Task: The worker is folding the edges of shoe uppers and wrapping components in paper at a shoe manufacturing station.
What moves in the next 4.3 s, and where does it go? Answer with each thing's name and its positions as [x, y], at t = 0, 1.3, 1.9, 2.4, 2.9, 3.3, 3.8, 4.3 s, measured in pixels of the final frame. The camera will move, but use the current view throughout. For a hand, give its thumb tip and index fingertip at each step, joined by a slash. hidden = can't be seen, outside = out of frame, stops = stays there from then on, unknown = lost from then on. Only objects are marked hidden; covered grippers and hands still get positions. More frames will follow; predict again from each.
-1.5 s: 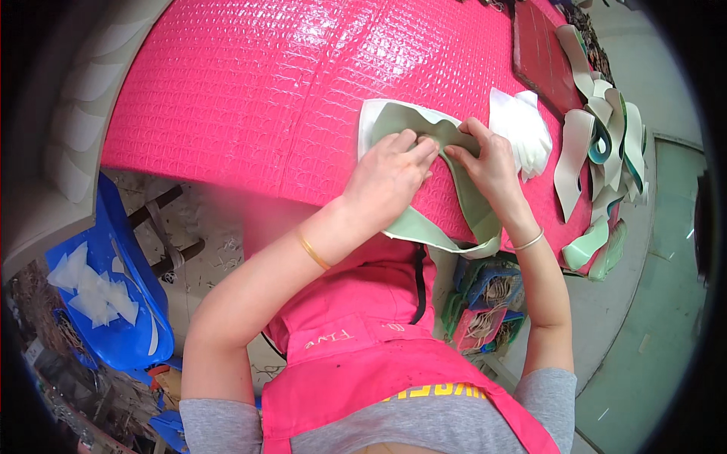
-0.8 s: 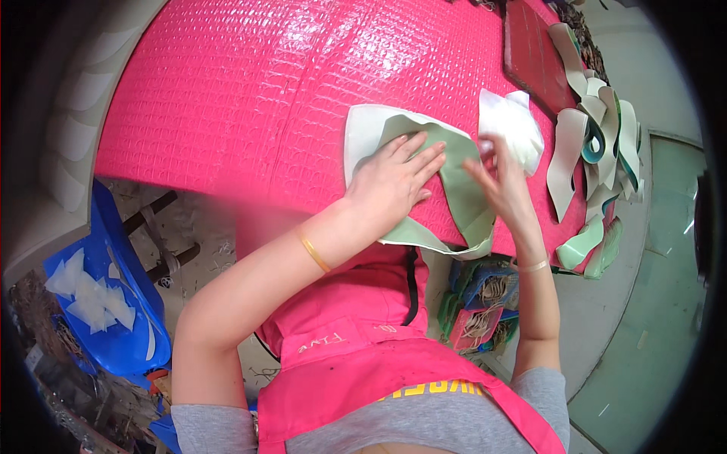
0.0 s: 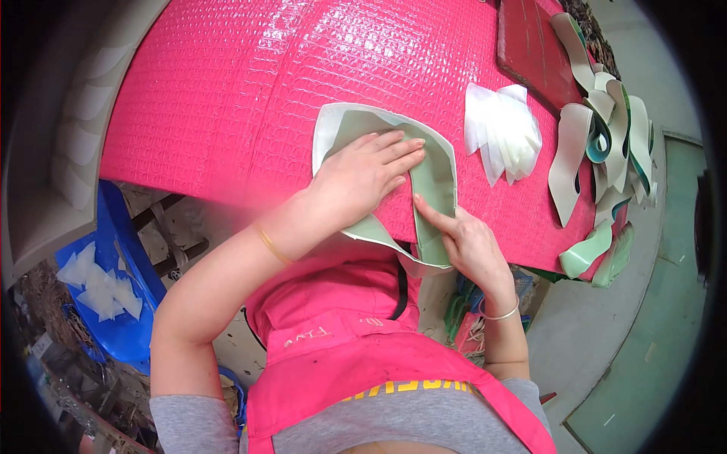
mint green shoe upper: [423, 182] [350, 163] [328, 133] [322, 122] [328, 139] [323, 151] [330, 148] [358, 80]
left hand: [399, 182]/[420, 151] [273, 216]/[269, 200] [289, 200]/[298, 174] [334, 185]/[328, 162] [303, 218]/[313, 205] [261, 219]/[261, 212] [270, 186]/[287, 154] [347, 142]/[357, 127]
right hand: [449, 230]/[420, 196] [446, 148]/[432, 119] [364, 210]/[342, 167] [346, 158]/[347, 149] [374, 203]/[360, 192] [343, 248]/[319, 189] [396, 169]/[380, 127] [425, 72]/[407, 56]

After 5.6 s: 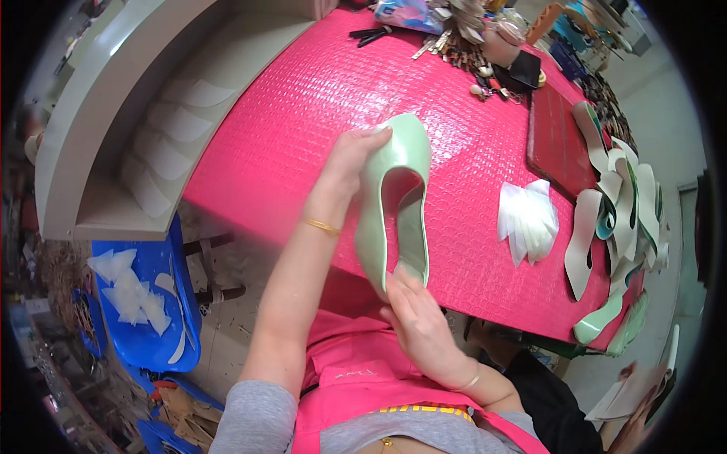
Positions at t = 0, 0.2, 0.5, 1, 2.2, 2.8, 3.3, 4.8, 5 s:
mint green shoe upper: [392, 187] [411, 197] [441, 188] [446, 221] [603, 323] [591, 313] stops
off-white shoe upper: [584, 238] [584, 238] [584, 238] [584, 238] [584, 238] [581, 242] [577, 59] [391, 164] [391, 164]
left hand: [380, 124]/[387, 126] [420, 151]/[426, 152] [442, 224]/[436, 236] [383, 294]/[378, 287] [473, 318]/[480, 310] [496, 300]/[506, 292] [578, 114]/[564, 54] [496, 244]/[512, 225] [497, 243]/[508, 222]
right hand: [384, 316]/[389, 281] [457, 201]/[444, 187] [474, 172]/[453, 167] [477, 167]/[463, 175] [592, 302]/[592, 312] [575, 199]/[592, 186] [606, 78]/[626, 64] [511, 195]/[518, 194] [510, 193]/[516, 196]

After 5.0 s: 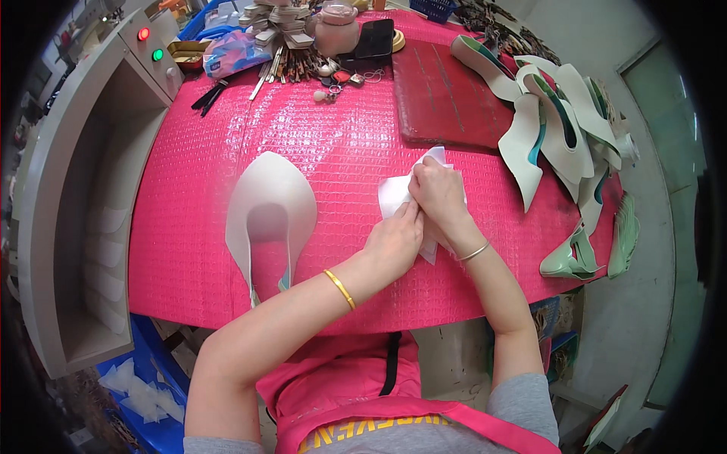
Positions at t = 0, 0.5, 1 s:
thin white sheet piece: [423, 182] [476, 162] [463, 181]
left hand: [410, 242]/[416, 213] [408, 239]/[419, 207] [463, 234]/[445, 181]
right hand: [411, 179]/[420, 178] [505, 153]/[503, 155] [496, 193]/[490, 183]

